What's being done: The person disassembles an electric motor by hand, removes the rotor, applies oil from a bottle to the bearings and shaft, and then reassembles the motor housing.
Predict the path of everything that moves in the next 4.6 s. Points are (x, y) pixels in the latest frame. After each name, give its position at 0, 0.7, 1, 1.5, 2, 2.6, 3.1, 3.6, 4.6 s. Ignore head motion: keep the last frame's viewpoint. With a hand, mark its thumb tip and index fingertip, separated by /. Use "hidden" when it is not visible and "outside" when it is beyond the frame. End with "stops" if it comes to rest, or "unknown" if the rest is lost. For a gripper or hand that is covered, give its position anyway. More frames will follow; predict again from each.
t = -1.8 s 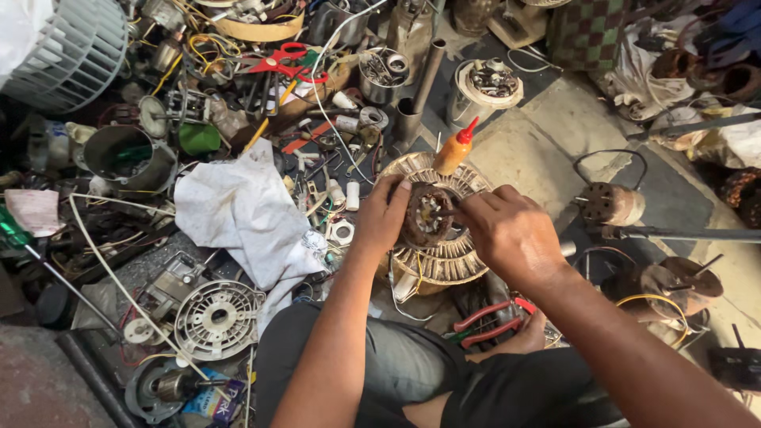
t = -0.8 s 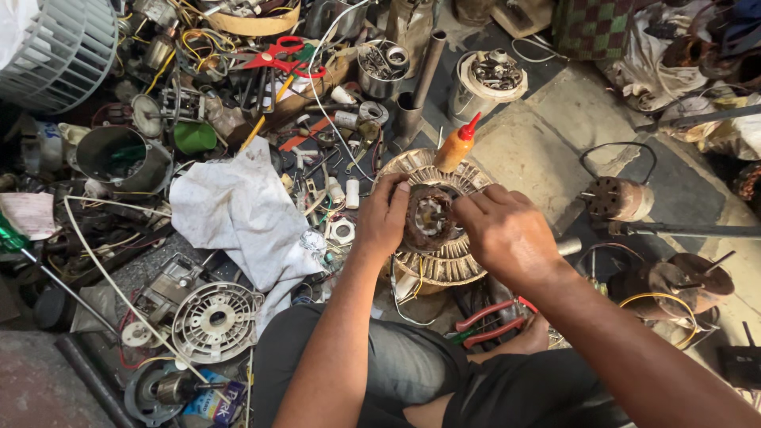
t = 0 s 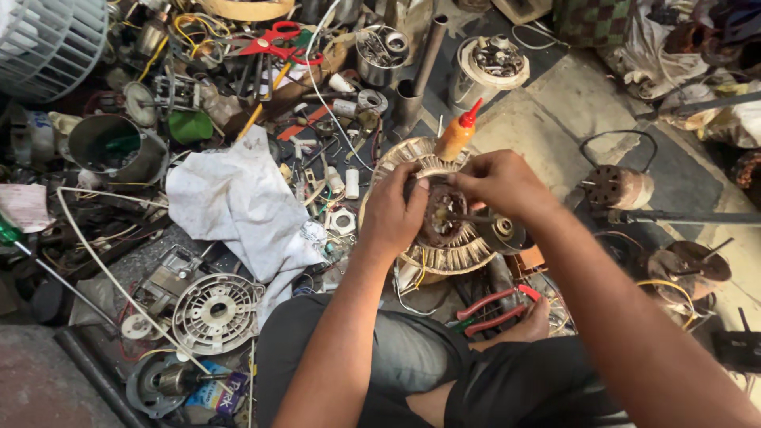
dark motor body with copper windings and shaft: (440, 214) (475, 235) (461, 242) (457, 249) (453, 258) (452, 252) (444, 245) (434, 233) (443, 227)
left hand: (422, 180)/(417, 164) (500, 251)/(476, 201) (489, 260)/(441, 195) (478, 276)/(419, 198) (470, 287)/(409, 196) (472, 282)/(440, 216) (461, 272)/(434, 205) (337, 215)/(334, 211) (320, 203)/(318, 195)
right hand: (452, 179)/(462, 188) (521, 255)/(520, 255) (489, 276)/(503, 250) (474, 281)/(494, 241) (496, 279)/(488, 273) (493, 274)/(490, 260) (497, 254)/(488, 257) (484, 223)/(476, 224) (523, 235)/(542, 213)

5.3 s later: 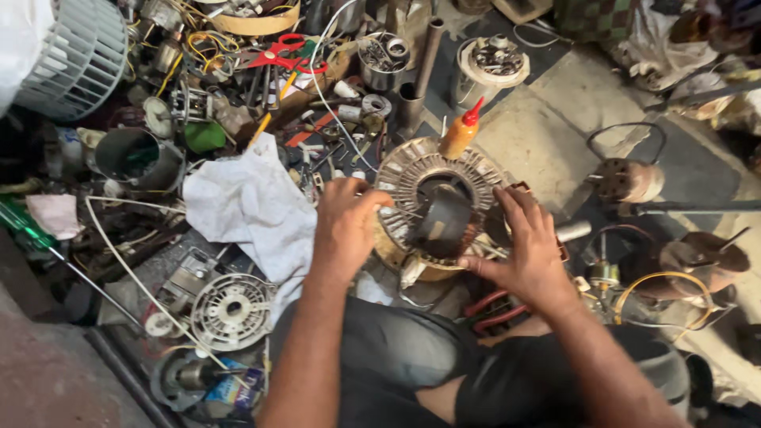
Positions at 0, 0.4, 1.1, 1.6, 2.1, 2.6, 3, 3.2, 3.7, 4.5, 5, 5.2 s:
dark motor body with copper windings and shaft: (446, 221) (449, 223) (452, 234) (442, 232) (440, 233) (441, 237) (455, 233) stops
black motor end cap with brass bearing: (516, 224) (516, 224) (516, 224) (516, 224) (516, 224) (516, 224) (516, 224) (516, 224) (542, 236) (508, 149) (461, 98) (459, 94)
oil bottle with red nozzle: (460, 133) (460, 133) (460, 133) (460, 133) (460, 133) (460, 133) (460, 133) (460, 133) (460, 133) (479, 127) (491, 124) (560, 114)
left hand: (373, 207)/(387, 200) (374, 214)/(392, 203) (421, 183)/(420, 189) (403, 210)/(395, 211) (403, 228)/(395, 227) (395, 229)/(396, 224) (335, 234)/(337, 223) (330, 253)/(326, 252) (402, 242)/(393, 221) (489, 185)/(474, 141) (453, 142)/(432, 94) (462, 141)/(438, 97)
right hand: (463, 259)/(506, 185) (470, 263)/(485, 200) (491, 241)/(500, 206) (452, 300)/(460, 270) (456, 290)/(460, 266) (483, 269)/(487, 244) (521, 281)/(515, 269) (543, 266)/(534, 258) (556, 252)/(544, 247) (494, 189)/(525, 161) (473, 144)/(487, 125) (541, 147)/(567, 107)

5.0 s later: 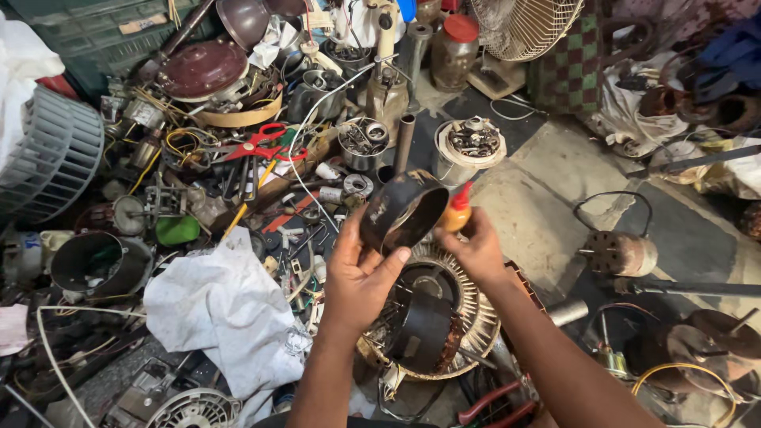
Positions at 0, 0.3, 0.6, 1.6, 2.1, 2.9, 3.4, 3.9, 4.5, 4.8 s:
black motor end cap with brass bearing: (405, 214) (404, 208) (417, 214) (412, 214) (413, 222) (484, 360) outside (544, 416) (517, 395) (509, 392)
oil bottle with red nozzle: (455, 213) (513, 225) (483, 247) (478, 256) (528, 264) (504, 294) stops
left hand: (405, 253)/(380, 202) (416, 248)/(389, 202) (430, 257)/(397, 204) (418, 255)/(386, 202) (416, 261)/(384, 208) (409, 340)/(422, 291) (508, 406)/(467, 362) (476, 346)/(437, 297) (459, 329)/(430, 292) (455, 326)/(429, 290)
right hand: (439, 232)/(454, 210) (501, 254)/(523, 210) (483, 276)/(500, 222) (475, 281)/(497, 237) (526, 288)/(537, 252) (504, 326)/(541, 288) outside/(548, 415) (573, 394)/(520, 367) (530, 377)/(508, 343) (516, 380)/(511, 344)

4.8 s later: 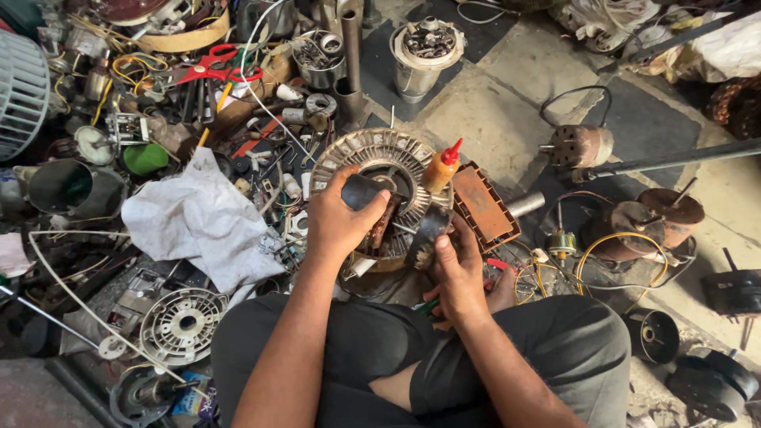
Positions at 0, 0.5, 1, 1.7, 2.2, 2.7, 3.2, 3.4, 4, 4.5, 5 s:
dark motor body with copper windings and shaft: (369, 207) (368, 206) (367, 206) (370, 208) (372, 210) (375, 211) (378, 204) (379, 205) (355, 219) (336, 220) (336, 223)
black motor end cap with brass bearing: (429, 240) (431, 238) (424, 241) (423, 242) (403, 230) (407, 229) (411, 224) (408, 226) (393, 233) (375, 229) (370, 231)
left hand: (384, 194)/(362, 169) (383, 195)/(363, 169) (382, 195)/(362, 169) (383, 196)/(363, 168) (338, 174)/(355, 167) (345, 173)/(359, 164) (295, 169)/(302, 159) (321, 168)/(328, 156) (340, 187)/(349, 176) (317, 189)/(329, 174) (320, 191)/(333, 175)
right hand: (444, 237)/(450, 217) (443, 235)/(445, 213) (427, 258)/(446, 217) (412, 277)/(445, 212) (392, 271)/(432, 198) (396, 272)/(434, 199) (399, 261)/(433, 194) (398, 264)/(433, 195) (376, 278)/(426, 204) (355, 274)/(409, 197) (359, 281)/(407, 204)

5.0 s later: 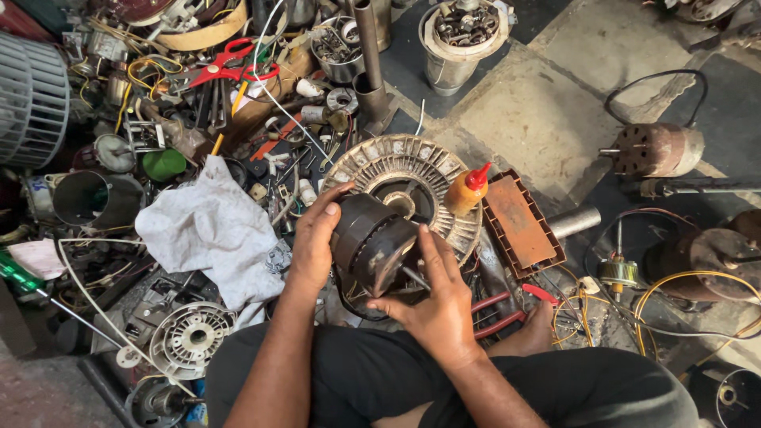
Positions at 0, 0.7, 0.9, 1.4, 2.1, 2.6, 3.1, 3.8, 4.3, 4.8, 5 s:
dark motor body with copper windings and shaft: (359, 233) (359, 233) (362, 234) (363, 237) (386, 233) (396, 217) (376, 218) (385, 222) (373, 212) (370, 216) (375, 218)
black motor end cap with brass bearing: (385, 256) (379, 256) (379, 255) (383, 257) (409, 247) (421, 228) (405, 233) (402, 239) (393, 229) (389, 244) (393, 247)
left hand: (334, 207)/(350, 187) (328, 205)/(348, 186) (329, 206)/(347, 186) (330, 208)/(348, 190) (338, 223)/(336, 204) (408, 264)/(353, 207) (399, 265)/(340, 214) (402, 270)/(349, 206) (391, 256)/(337, 200) (369, 273)/(328, 196) (361, 278)/(338, 200)
right hand: (371, 310)/(428, 226) (379, 301)/(413, 229) (381, 300)/(411, 229) (376, 309)/(425, 225) (410, 290)/(447, 215) (422, 258)/(447, 204) (476, 200)/(444, 190) (409, 166)/(389, 176) (385, 165)/(378, 171) (396, 164)/(377, 173) (397, 175)/(383, 179)

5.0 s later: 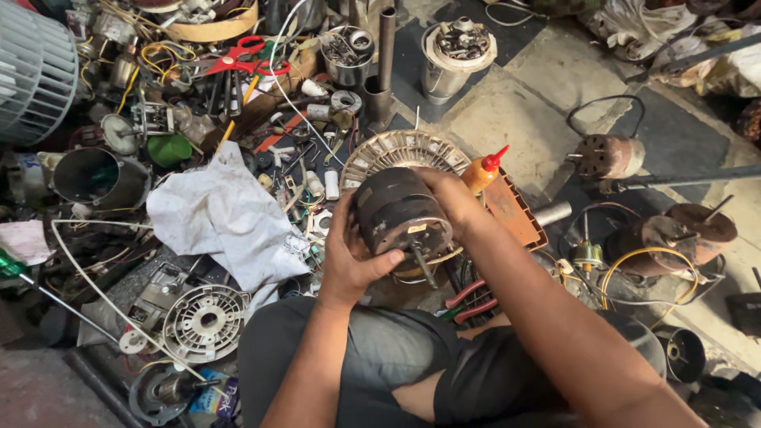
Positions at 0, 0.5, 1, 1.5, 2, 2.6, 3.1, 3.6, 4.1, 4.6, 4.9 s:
black motor end cap with brass bearing: (411, 235) (383, 228) (370, 228) (402, 227) (424, 233) (426, 225) (426, 222) (429, 228) (429, 234) stops
left hand: (397, 257)/(365, 189) (358, 239)/(360, 196) (332, 219)/(364, 204) (382, 243)/(350, 187) (436, 252)/(368, 197) (420, 238)/(388, 176) (429, 227)/(399, 194) (403, 209)/(381, 189) (308, 196)/(303, 183) (269, 202)/(273, 199) (268, 203)/(271, 202)
right hand: (411, 171)/(394, 176) (417, 192)/(407, 182) (432, 202)/(418, 208) (455, 172)/(402, 184) (410, 172)/(392, 185) (405, 178)/(399, 174) (459, 327)/(449, 317) (316, 287)/(318, 265) (336, 268)/(328, 259) (325, 271)/(324, 268) (331, 293)/(330, 283)

